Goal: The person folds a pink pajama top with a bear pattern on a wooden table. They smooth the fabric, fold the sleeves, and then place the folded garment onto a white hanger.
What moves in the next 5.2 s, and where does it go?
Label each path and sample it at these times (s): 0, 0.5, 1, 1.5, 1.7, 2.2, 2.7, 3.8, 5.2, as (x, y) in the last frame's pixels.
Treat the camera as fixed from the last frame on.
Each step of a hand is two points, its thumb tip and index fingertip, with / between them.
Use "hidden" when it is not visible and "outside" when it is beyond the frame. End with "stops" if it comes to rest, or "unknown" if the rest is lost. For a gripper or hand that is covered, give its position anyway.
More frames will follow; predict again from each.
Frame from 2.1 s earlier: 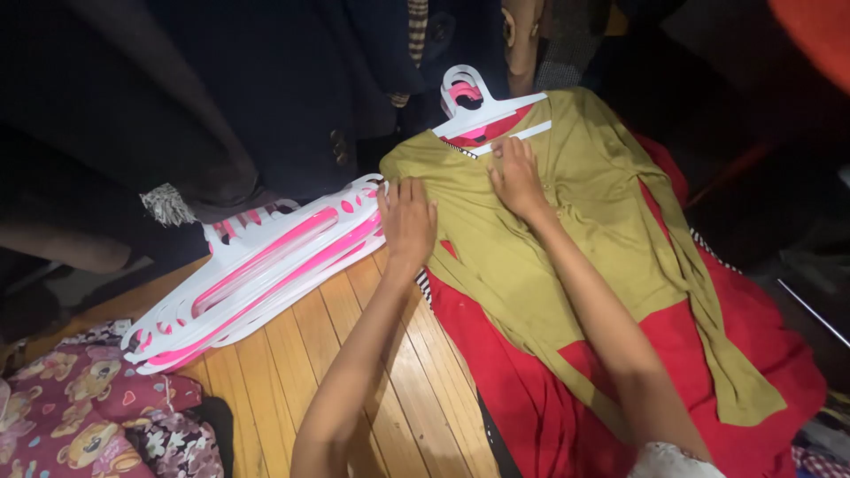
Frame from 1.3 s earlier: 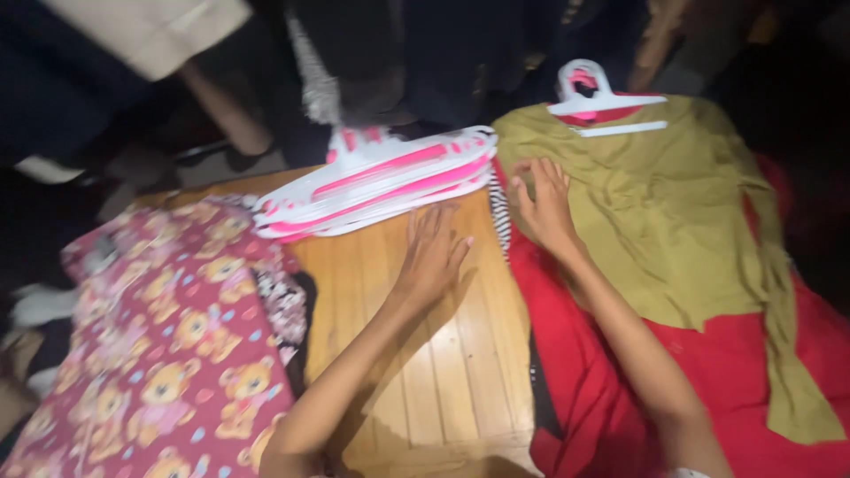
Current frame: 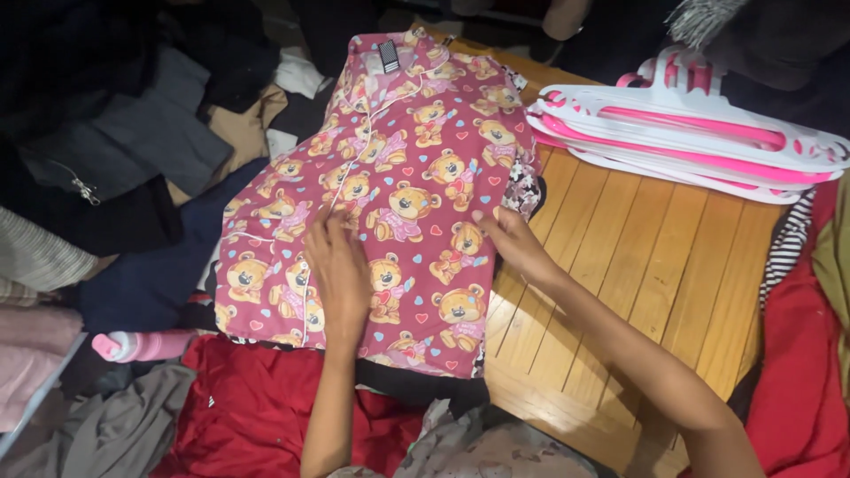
pink bear-print pajama top: (379, 212) (384, 220) (464, 213) (593, 263) (634, 294) (640, 318) (607, 309) (597, 297) (601, 293)
left hand: (355, 237)/(348, 217) (315, 233)/(315, 235) (505, 264)/(512, 264) (665, 337)/(678, 342) (694, 375)/(723, 356) (613, 294)/(601, 322) (535, 264)/(543, 250) (532, 244)/(544, 217) (622, 278)/(617, 278)
right hand: (477, 219)/(477, 233) (486, 217)/(500, 254) (665, 239)/(649, 266) outside/(845, 336) outside outside (723, 299)/(734, 282) (722, 266)/(728, 249) (633, 286)/(635, 266)

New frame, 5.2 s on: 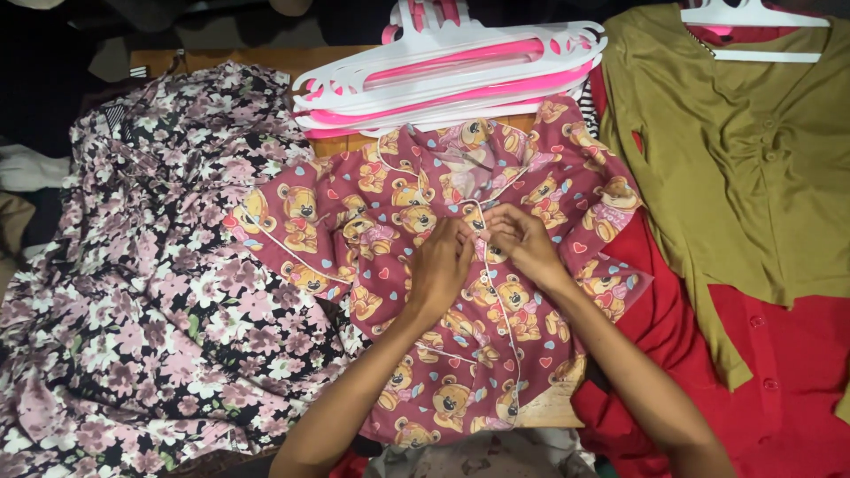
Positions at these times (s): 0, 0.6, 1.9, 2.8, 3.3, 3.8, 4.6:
left hand: (471, 242)/(468, 243) (476, 246)/(470, 247) (474, 241)/(477, 227) (475, 238)/(476, 230) (480, 249)/(475, 250) (485, 250)/(478, 253) (484, 258)/(480, 254)
right hand: (491, 239)/(485, 218) (492, 242)/(485, 217) (482, 247)/(481, 217) (491, 242)/(492, 231) (492, 247)/(491, 242) stops

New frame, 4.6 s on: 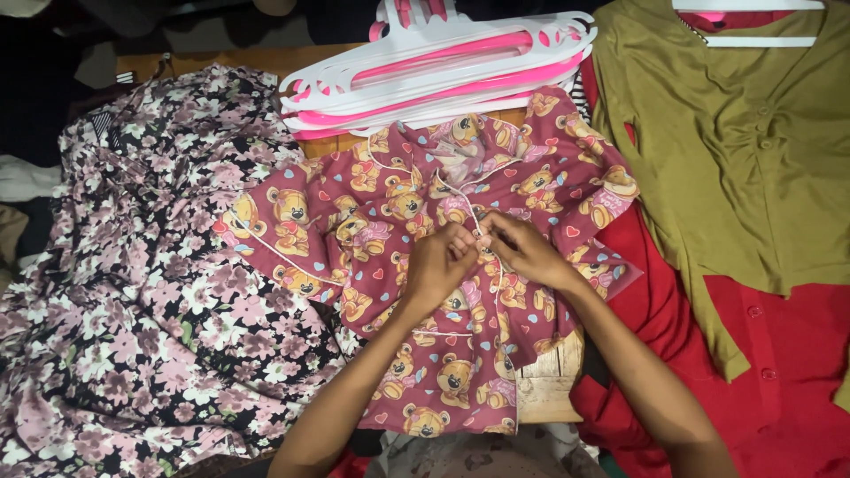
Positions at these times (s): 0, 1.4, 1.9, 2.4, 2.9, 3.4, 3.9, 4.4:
pink bear-print pajama top: (449, 263) (448, 263) (444, 246) (440, 238) stops
left hand: (477, 255)/(473, 252) (460, 238)/(461, 229) (432, 211)/(394, 172) (480, 264)/(507, 255) (480, 263)/(470, 276) (468, 257)/(475, 250) (478, 255)/(475, 253) (483, 255)/(476, 252)
right hand: (486, 243)/(485, 242) (482, 252)/(483, 237) (512, 250)/(496, 230) (519, 283)/(499, 221) (559, 228)/(538, 224) (504, 257)/(504, 253) (496, 254)/(497, 249) (497, 259)/(494, 248)

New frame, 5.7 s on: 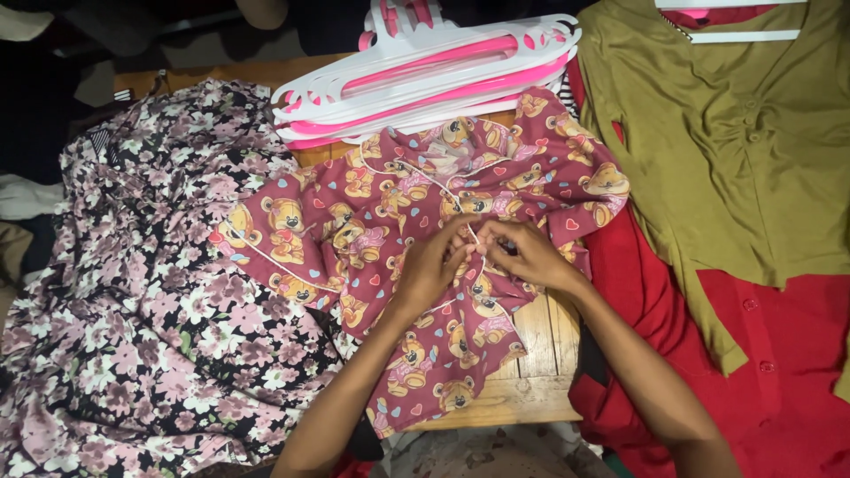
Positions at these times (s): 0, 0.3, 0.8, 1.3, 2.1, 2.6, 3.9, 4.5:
left hand: (470, 249)/(478, 222) (445, 231)/(448, 226) (449, 225)/(397, 173) (485, 259)/(477, 254) (481, 252)/(472, 249) (477, 255)/(470, 256) (473, 252)/(479, 236) (338, 210)/(335, 203)
right hand: (487, 253)/(485, 251) (487, 265)/(487, 253) (508, 239)/(498, 220) (509, 233)/(507, 245) (488, 244)/(487, 237) (487, 251)/(490, 245) (484, 253)/(487, 248) (493, 260)/(493, 252)

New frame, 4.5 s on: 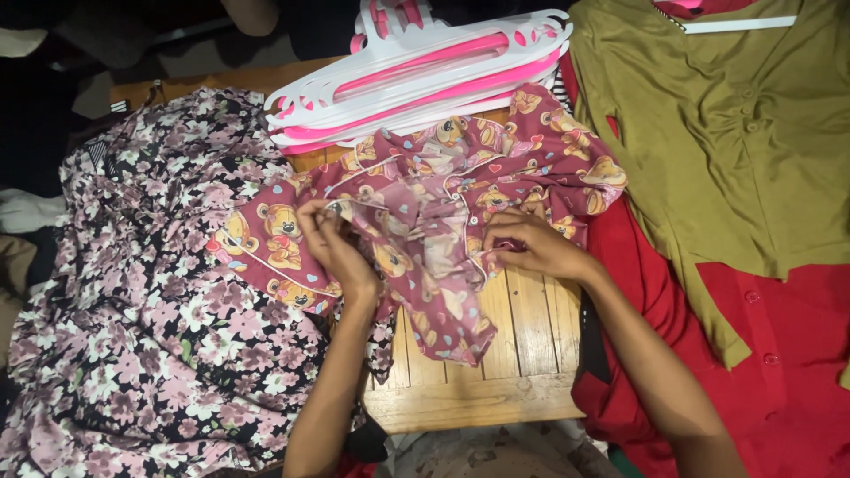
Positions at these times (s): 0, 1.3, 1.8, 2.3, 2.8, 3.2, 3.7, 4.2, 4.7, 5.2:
pink bear-print pajama top: (432, 228) (441, 219) (443, 252) (448, 264) (446, 285) (447, 285) (445, 280) stops
left hand: (332, 216)/(329, 209) (384, 230)/(406, 230) (433, 303)/(449, 298) (434, 252)/(429, 221) (430, 269)/(410, 292) (414, 259)/(410, 218) (403, 239)/(386, 205) (358, 212)/(355, 194) (362, 236)/(360, 182) (400, 242)/(376, 201)
right hand: (489, 261)/(489, 252) (740, 161)/(723, 135) (546, 225)/(545, 203) (520, 258)/(515, 233) (522, 260)/(505, 234) (501, 267)/(478, 238) (552, 191)/(551, 167) (616, 169)/(592, 179) (574, 192)/(568, 128) (548, 195)/(542, 169)

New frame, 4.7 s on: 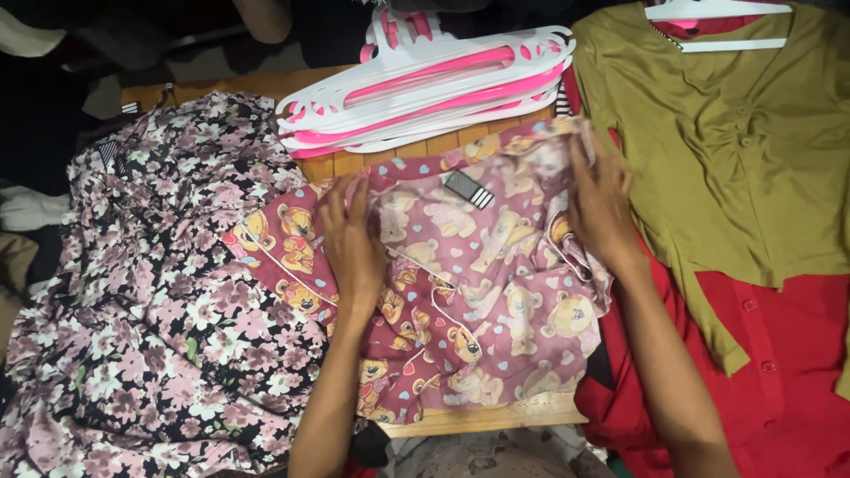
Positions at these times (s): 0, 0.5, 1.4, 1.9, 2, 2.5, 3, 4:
pink bear-print pajama top: (449, 276) (450, 279) (443, 285) (443, 285) (443, 285) (436, 290) (445, 285) (448, 279)
white plastic hanger: (425, 62) (425, 62) (425, 62) (419, 69) (416, 68) (498, 135) (521, 167) (484, 175)
left hand: (368, 238)/(368, 184) (404, 245)/(382, 204) (398, 248)/(367, 202) (404, 245)/(373, 205) (405, 246)/(374, 203) (353, 216)/(357, 180) (369, 200)/(363, 172) (444, 232)/(450, 186)
right hand: (576, 199)/(572, 136) (551, 202)/(545, 176) (470, 71)/(464, 46) (465, 56)/(461, 45) (468, 67)/(476, 66) (541, 132)/(555, 118) (559, 156)/(578, 144) (513, 175)/(524, 150)

